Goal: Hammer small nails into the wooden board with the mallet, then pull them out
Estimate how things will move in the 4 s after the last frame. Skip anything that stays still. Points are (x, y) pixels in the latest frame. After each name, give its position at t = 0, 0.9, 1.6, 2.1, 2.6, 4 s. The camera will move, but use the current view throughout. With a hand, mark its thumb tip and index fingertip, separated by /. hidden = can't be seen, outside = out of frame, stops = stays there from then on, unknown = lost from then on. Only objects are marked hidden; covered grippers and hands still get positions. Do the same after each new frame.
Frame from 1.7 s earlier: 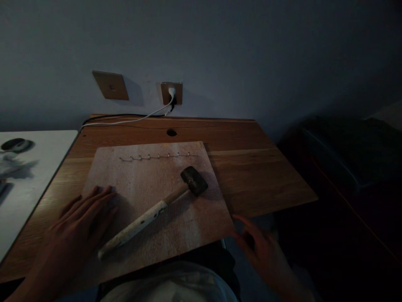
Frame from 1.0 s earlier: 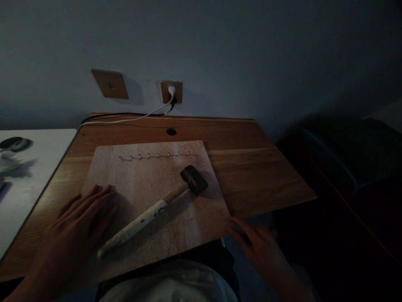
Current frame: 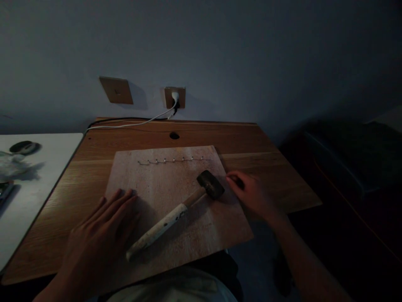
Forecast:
bunch of small nails: (170, 160) (170, 160) (170, 160) (146, 157) (145, 154) (144, 159)
left hand: (131, 220)/(138, 203) (148, 162)/(156, 161) (157, 161)/(160, 164) (157, 156)/(158, 159) (156, 157)/(156, 157) (157, 152)/(152, 158)
right hand: (228, 179)/(224, 179) (203, 158)/(200, 160) (196, 157)/(194, 162) (191, 160)/(190, 165) (187, 157)/(181, 158) (177, 159)/(170, 162)

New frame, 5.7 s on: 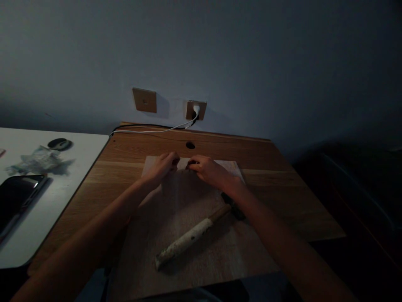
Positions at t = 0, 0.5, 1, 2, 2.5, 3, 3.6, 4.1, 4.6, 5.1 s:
rubber mallet with white handle: (209, 221) (209, 221) (209, 221) (209, 221) (209, 221) (209, 221) (209, 221) (209, 221) (233, 240) (261, 223)
wooden board: (192, 218) (192, 218) (192, 218) (192, 218) (176, 218) (137, 216) (185, 225) (204, 222) stops
bunch of small nails: hidden (181, 177) (187, 177) (205, 195) stops
left hand: (178, 158)/(174, 164) (185, 167)/(185, 168) (192, 170)/(187, 177) (195, 208)/(200, 203) (110, 245)/(126, 224) (59, 232)/(67, 220) (121, 232)/(124, 224) (179, 210)/(186, 202) (196, 207)/(200, 208) (222, 182)/(229, 183)
right hand: (193, 170)/(185, 173) (184, 172)/(172, 170) (195, 174)/(188, 172) (257, 228)/(255, 215) (242, 228)/(243, 212) (209, 234)/(204, 216) (253, 222)/(251, 211) (250, 249)/(237, 228) (224, 242)/(216, 250) (254, 218)/(255, 210)

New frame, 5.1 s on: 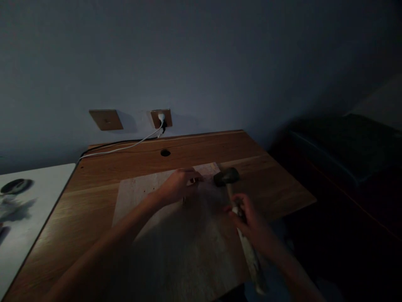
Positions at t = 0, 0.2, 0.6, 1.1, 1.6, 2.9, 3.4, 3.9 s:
rubber mallet with white handle: (237, 213) (240, 211) (240, 213) (240, 207) (232, 203) (230, 203) stops
small metal nail: (194, 180) (204, 174) (206, 175) (206, 173) (205, 173) (205, 173) (205, 173) hidden
left hand: (196, 184)/(203, 183) (199, 176)/(206, 174) (201, 178)/(208, 177) (203, 179)/(208, 175) (202, 180)/(208, 168) stops
right hand: (229, 210)/(231, 202) (231, 207)/(235, 192) (231, 209)/(230, 198) (230, 197)/(228, 191) (222, 197)/(220, 190) (222, 198)/(221, 187) unknown

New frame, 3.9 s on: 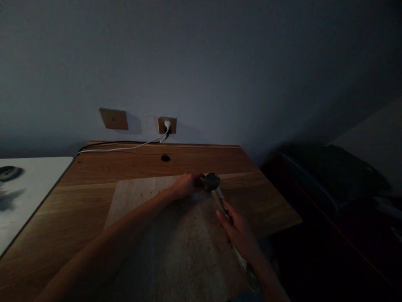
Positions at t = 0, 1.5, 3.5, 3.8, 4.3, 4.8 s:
rubber mallet with white handle: (225, 215) (231, 224) (220, 228) stops
left hand: (199, 189)/(205, 181) (189, 189)/(195, 187) (179, 188)/(187, 187) stops
right hand: (218, 210)/(216, 199) (223, 215)/(221, 207) (214, 225)/(211, 215) stops

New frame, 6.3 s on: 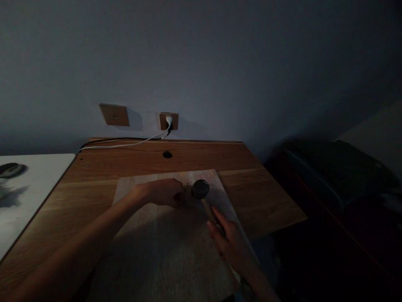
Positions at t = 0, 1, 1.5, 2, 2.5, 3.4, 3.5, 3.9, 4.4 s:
rubber mallet with white handle: hidden (215, 222) (212, 218) (204, 213) (220, 218) (215, 224) (216, 224) (215, 224) (195, 212)
left hand: (178, 207)/(177, 206) (176, 186)/(181, 190) (176, 187)/(182, 180) (174, 186)/(182, 178) (183, 199)/(188, 200) (163, 185)/(169, 190) (165, 185)/(171, 190) (166, 187)/(173, 182) (163, 188)/(173, 179)

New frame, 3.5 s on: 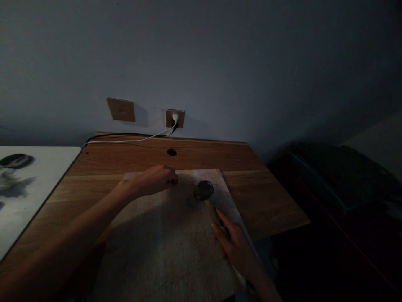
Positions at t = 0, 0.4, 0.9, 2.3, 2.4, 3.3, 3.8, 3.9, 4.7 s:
rubber mallet with white handle: (219, 223) (218, 223) (200, 211) (222, 222) (222, 223) (222, 222) (210, 218) (203, 214) (190, 212)
left hand: (170, 182)/(175, 188) (170, 184)/(177, 180) (167, 186)/(178, 176) (175, 202)/(175, 204) (168, 199)/(170, 201) (162, 185)/(171, 186) (162, 186)/(169, 181) (161, 187)/(169, 181) (160, 188)/(170, 175)
right hand: (212, 222)/(209, 209) (211, 221)/(208, 207) (191, 209)/(188, 196) (216, 222)/(212, 209) (216, 221)/(212, 209) (216, 220)/(212, 209) (203, 218)/(200, 203) (194, 214)/(191, 200) (180, 210)/(178, 196)

